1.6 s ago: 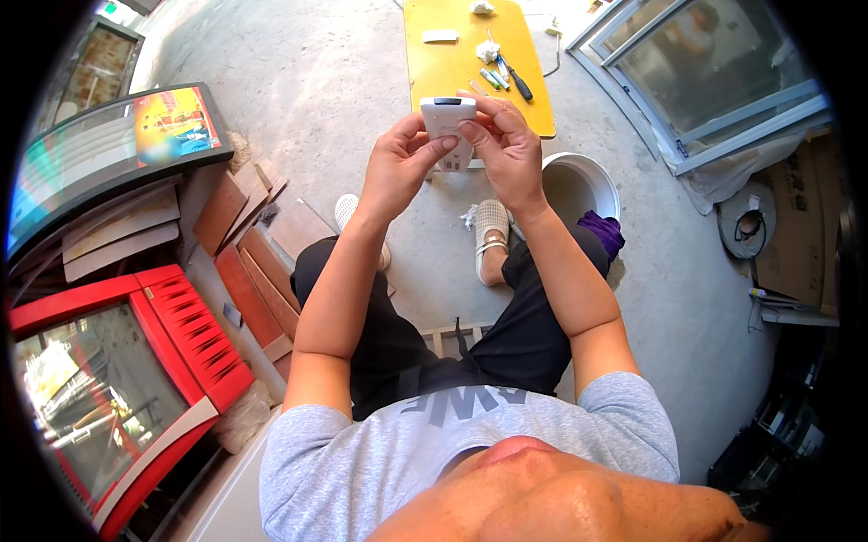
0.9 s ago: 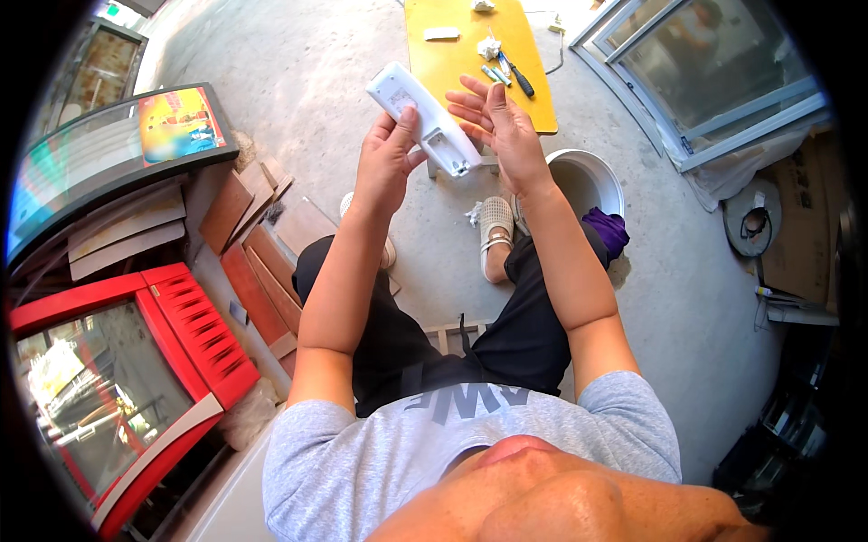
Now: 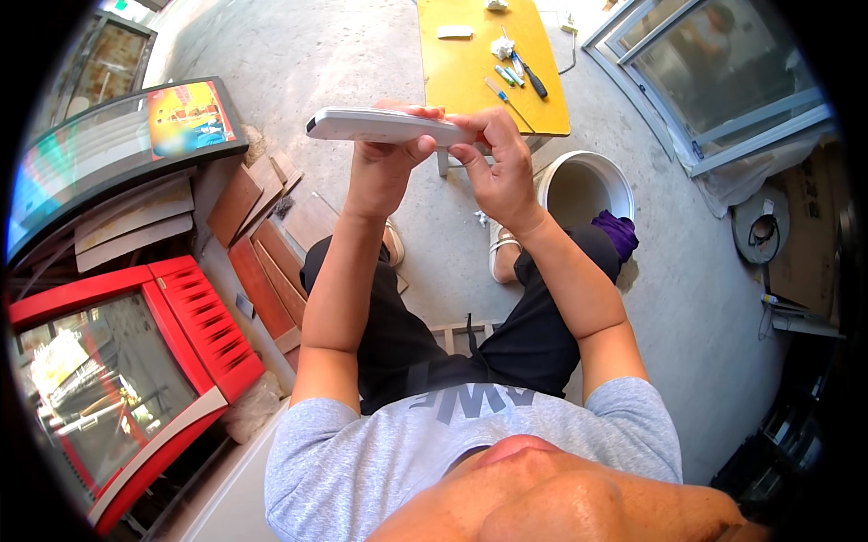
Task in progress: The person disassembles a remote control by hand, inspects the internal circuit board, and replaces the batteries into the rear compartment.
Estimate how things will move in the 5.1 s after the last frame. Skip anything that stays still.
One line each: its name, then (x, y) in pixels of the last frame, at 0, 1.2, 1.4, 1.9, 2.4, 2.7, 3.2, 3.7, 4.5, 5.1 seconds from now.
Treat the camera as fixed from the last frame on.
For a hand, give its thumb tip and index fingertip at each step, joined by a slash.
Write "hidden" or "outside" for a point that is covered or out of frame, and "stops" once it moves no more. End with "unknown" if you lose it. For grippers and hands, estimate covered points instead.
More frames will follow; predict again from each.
white remote control: (391, 127) (389, 103) (393, 93) (378, 89) (383, 93) (389, 93) (376, 88) (383, 83) (425, 81) (424, 91)
green and white battery: (515, 76) (515, 76) (515, 76) (496, 68) (479, 61) (468, 57) (454, 66) (433, 78) (461, 84) (455, 93)
left hand: (431, 142)/(415, 112) (380, 92)/(400, 78) (391, 94)/(427, 90) (347, 83)/(396, 74) (352, 88)/(393, 78) (350, 85)/(398, 82) (367, 66)/(404, 73) (367, 64)/(413, 71) (397, 78)/(396, 73) (413, 90)/(420, 74)
right hand: (450, 147)/(455, 123) (439, 135)/(438, 118) (439, 126)/(428, 120) (514, 76)/(514, 73) (500, 71)/(506, 66) (477, 57)/(468, 57) (409, 94)/(401, 68) (413, 89)/(411, 65) (432, 87)/(433, 63) (433, 95)/(428, 80)

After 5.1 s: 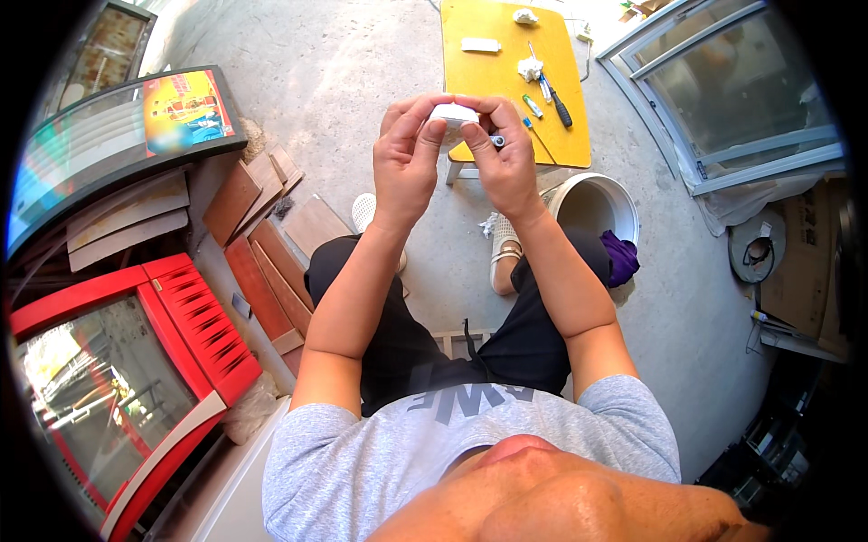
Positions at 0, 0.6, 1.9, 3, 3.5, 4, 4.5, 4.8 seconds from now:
white remote control: (453, 119) (413, 112) (405, 103) (417, 106) (428, 106) (426, 98) stops
green and white battery: (498, 141) (488, 148) (482, 109) (425, 152) (435, 136) (433, 122) stops
green and white battery: (533, 106) (533, 106) (533, 106) (533, 106) (531, 105) (529, 105) (501, 90) (487, 96)
left hand: (443, 119)/(449, 99) (381, 96)/(429, 88) (366, 93)/(413, 77) (387, 96)/(428, 91) (414, 91)/(432, 87) (422, 93)/(427, 83) (405, 94)/(431, 83) (409, 95)/(438, 86)
right hand: (462, 125)/(457, 107) (450, 137)/(458, 101) (487, 104)/(466, 95) (451, 154)/(422, 131) (538, 74)/(521, 57) (533, 106)/(540, 103) (504, 94)/(494, 87) (493, 92)/(481, 82)

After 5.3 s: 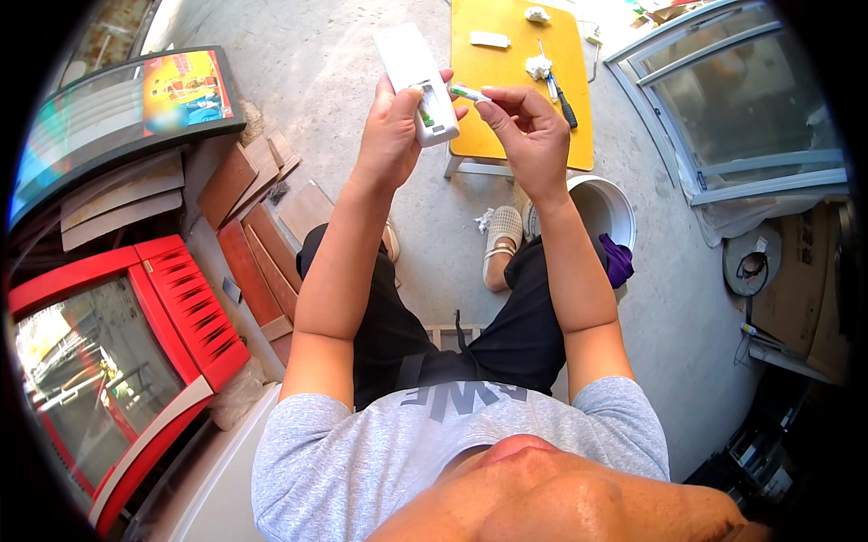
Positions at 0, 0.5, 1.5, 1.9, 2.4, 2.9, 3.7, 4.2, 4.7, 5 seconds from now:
white remote control: (418, 84) (401, 72) (413, 78) (416, 83) (396, 75) (399, 72) (364, 72) (403, 87) (421, 93) (395, 78)
green and white battery: (426, 115) (425, 112) (434, 120) (431, 122) (405, 96) (405, 97) (371, 95) (404, 117) (419, 132) (411, 112)
green and white battery: (469, 93) (441, 106) (440, 112) (441, 117) (414, 91) (413, 92) (380, 93) (414, 117) (428, 137) (419, 111)
white battery cover: (490, 39) (490, 39) (490, 39) (490, 39) (490, 39) (464, 43) (426, 85) (450, 113) (436, 119) (439, 96)
left hand: (417, 90)/(419, 62) (409, 86)/(393, 47) (430, 105)/(407, 55) (430, 98)/(414, 59) (392, 65)/(397, 53) (364, 60)/(404, 51) (410, 83)/(370, 56) (367, 78)/(412, 68) (387, 83)/(427, 75) (368, 77)/(395, 56)
right hand: (482, 108)/(483, 93) (458, 128)/(460, 115) (447, 130)/(454, 106) (482, 97)/(469, 100) (504, 61)/(493, 40) (474, 50)/(469, 44) (449, 75)/(428, 89) (472, 104)/(464, 84) (454, 112)/(450, 88) (457, 106)/(453, 105)

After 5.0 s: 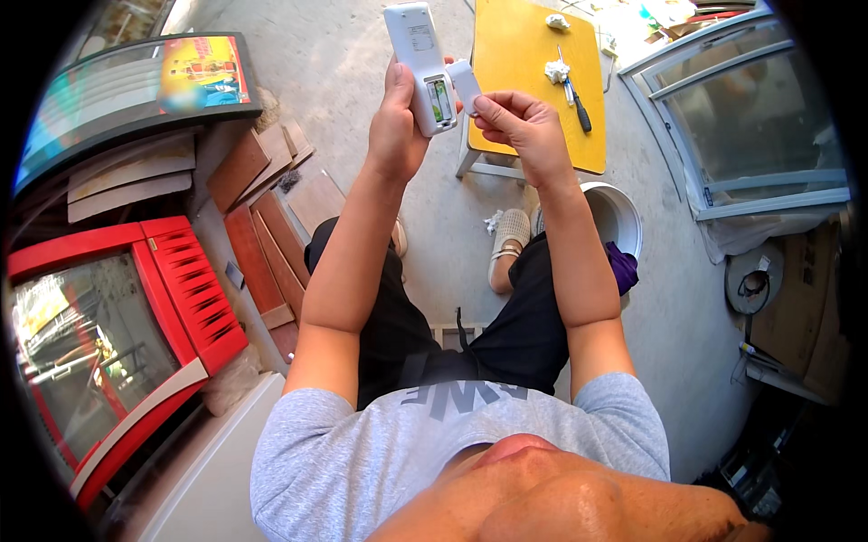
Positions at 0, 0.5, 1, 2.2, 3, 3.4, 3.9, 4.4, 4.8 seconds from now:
white remote control: (422, 69) (422, 64) (421, 72) (418, 79) (495, 118) (489, 125) (492, 134) (439, 92) (371, 74)
white battery cover: (465, 87) (445, 100) (444, 107) (432, 109) hidden hidden hidden hidden hidden
left hand: (396, 65)/(422, 49) (394, 64)/(425, 45) (442, 83)/(423, 52) (437, 82)/(419, 60) (494, 175)/(485, 148) (455, 106)/(497, 136) (466, 112)/(502, 147) (407, 83)/(456, 92) (332, 66)/(381, 67)
right hand: (481, 99)/(475, 99) (460, 113)/(455, 118) (455, 111)/(469, 115) (467, 101)/(440, 117) (570, 73)/(507, 48) (544, 69)/(510, 49) (519, 70)/(525, 90) (610, 68)/(593, 64) (571, 81)/(578, 76)

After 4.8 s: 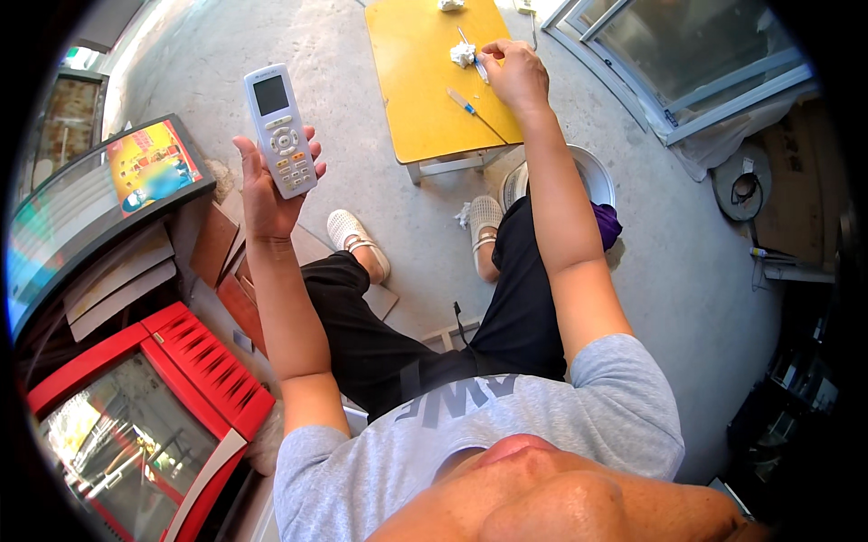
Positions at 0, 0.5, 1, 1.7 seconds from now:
white remote control: (281, 131) (287, 131) (296, 128) (296, 139)
small blue and white screwdriver: (480, 66) (472, 60) (465, 54) (480, 56)
left hand: (242, 140)/(289, 120) (258, 130)/(296, 119) (268, 125)/(301, 114) (267, 136)/(302, 124)
right hand: (482, 57)/(488, 49) (460, 36)/(463, 29) (471, 58)/(483, 55) (463, 79)/(482, 70)

